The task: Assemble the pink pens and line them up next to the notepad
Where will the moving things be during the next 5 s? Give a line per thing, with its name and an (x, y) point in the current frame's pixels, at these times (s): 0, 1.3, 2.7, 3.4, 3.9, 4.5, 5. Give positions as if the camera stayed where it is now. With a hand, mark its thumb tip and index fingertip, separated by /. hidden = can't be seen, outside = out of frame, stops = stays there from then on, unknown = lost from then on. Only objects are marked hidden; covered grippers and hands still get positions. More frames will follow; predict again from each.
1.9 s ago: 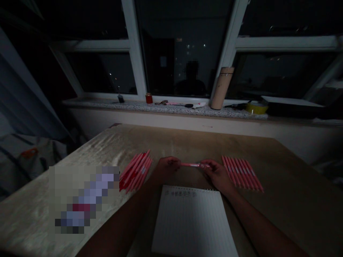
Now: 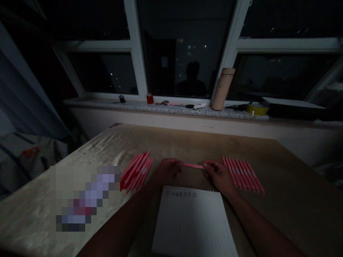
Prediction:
left hand: (183, 163)/(182, 170) (185, 168)/(184, 167) (183, 166)/(182, 162) stops
right hand: (204, 165)/(204, 165) (204, 164)/(204, 164) (215, 158)/(212, 157) (215, 158)/(214, 156) stops

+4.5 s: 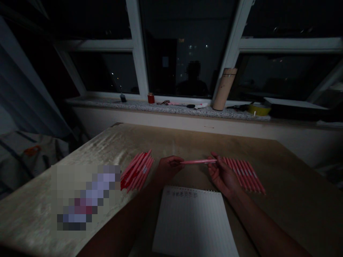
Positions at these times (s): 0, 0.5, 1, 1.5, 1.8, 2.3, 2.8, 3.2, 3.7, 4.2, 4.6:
pink pen: (198, 162) (198, 163) (207, 169) (212, 181) (212, 179) (220, 184) (221, 190) stops
left hand: (184, 167)/(183, 162) (185, 167)/(183, 163) (190, 176)/(191, 173) (189, 191)/(187, 188) (187, 190)/(187, 188) (189, 190)/(190, 187) (194, 195)/(197, 191) stops
right hand: (217, 159)/(215, 154) (215, 159)/(215, 154) (207, 164)/(201, 166) (191, 185)/(200, 186) (191, 182)/(200, 184) (202, 185)/(211, 187) (204, 187)/(214, 193) stops

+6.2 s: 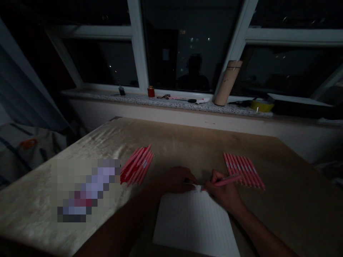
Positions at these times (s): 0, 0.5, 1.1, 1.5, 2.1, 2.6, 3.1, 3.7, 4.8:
pink pen: (223, 183) (220, 184) (219, 185) (223, 183) (220, 184) (219, 184) (227, 181) (208, 167) (192, 169)
left hand: (195, 189)/(198, 186) (194, 190)/(198, 186) (194, 189)/(198, 186) (195, 190)/(198, 186) (195, 189)/(198, 186) (194, 189)/(198, 186) (196, 188)/(198, 183) (191, 169)/(189, 172) (184, 157)/(183, 164)
right hand: (208, 182)/(216, 187) (206, 186)/(215, 189) (204, 183)/(213, 189) (208, 183)/(216, 188) (205, 183)/(213, 188) (205, 185)/(214, 190) (206, 180)/(216, 185) (229, 162)/(218, 164) (202, 183)/(201, 180)

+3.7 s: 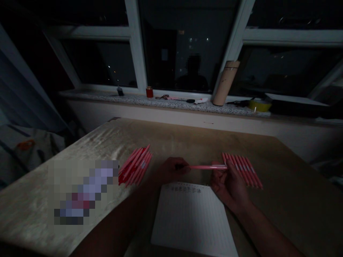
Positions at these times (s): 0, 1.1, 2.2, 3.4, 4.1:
pink pen: (206, 167) (190, 169) (258, 168) hidden (258, 172)
left hand: (190, 169)/(188, 173) (182, 158)/(181, 165) (192, 165)/(190, 170) (193, 167)/(189, 174) (192, 172)/(190, 175)
right hand: (227, 161)/(216, 164) (201, 183)/(199, 180) (258, 172)/(260, 176) unknown

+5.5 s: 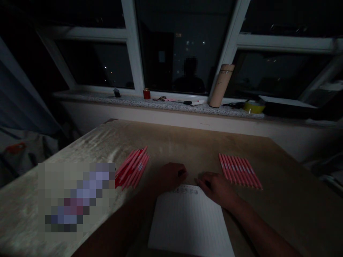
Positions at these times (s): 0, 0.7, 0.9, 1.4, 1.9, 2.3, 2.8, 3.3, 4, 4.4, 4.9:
pink pen: hidden hidden hidden hidden hidden hidden hidden (163, 158) (189, 161) (193, 163) (196, 164)
left hand: (187, 174)/(185, 177) (185, 174)/(183, 175) (179, 170)/(178, 170) (150, 159)/(154, 156) (148, 157)/(152, 157) (148, 160)/(152, 158) (159, 162)/(159, 157) (163, 145)/(163, 142) (177, 157)/(177, 153) (178, 157)/(178, 155) (179, 159)/(178, 157)
right hand: (199, 180)/(204, 189) (200, 180)/(205, 189) (200, 180)/(205, 189) (200, 180)/(205, 188) (200, 180)/(205, 188) (200, 181)/(205, 188) (200, 181)/(204, 188) (200, 181)/(204, 188) (207, 173)/(203, 170) (208, 173)/(206, 171) (210, 170)/(208, 167)

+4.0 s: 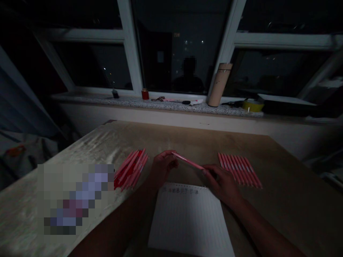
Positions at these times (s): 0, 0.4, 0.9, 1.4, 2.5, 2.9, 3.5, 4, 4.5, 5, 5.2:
pink pen: (188, 161) (192, 163) (195, 164) (186, 162) (195, 162) (198, 161) (196, 161) (195, 161) stops
left hand: (176, 157)/(176, 154) (176, 158)/(177, 155) (178, 159)/(176, 157) (187, 162)/(188, 162) (184, 166)/(183, 160) (181, 161)/(182, 158) (182, 163)/(182, 159) (183, 165)/(181, 161) (182, 163)/(180, 160) stops
right hand: (205, 172)/(202, 170) (206, 173)/(205, 170) (209, 170)/(207, 166) (199, 179)/(197, 176) (213, 165)/(211, 162) (215, 165)/(212, 160) (213, 164)/(213, 161) (213, 165)/(213, 162) (211, 166)/(211, 163) (210, 167)/(210, 164) (213, 166)/(212, 163)

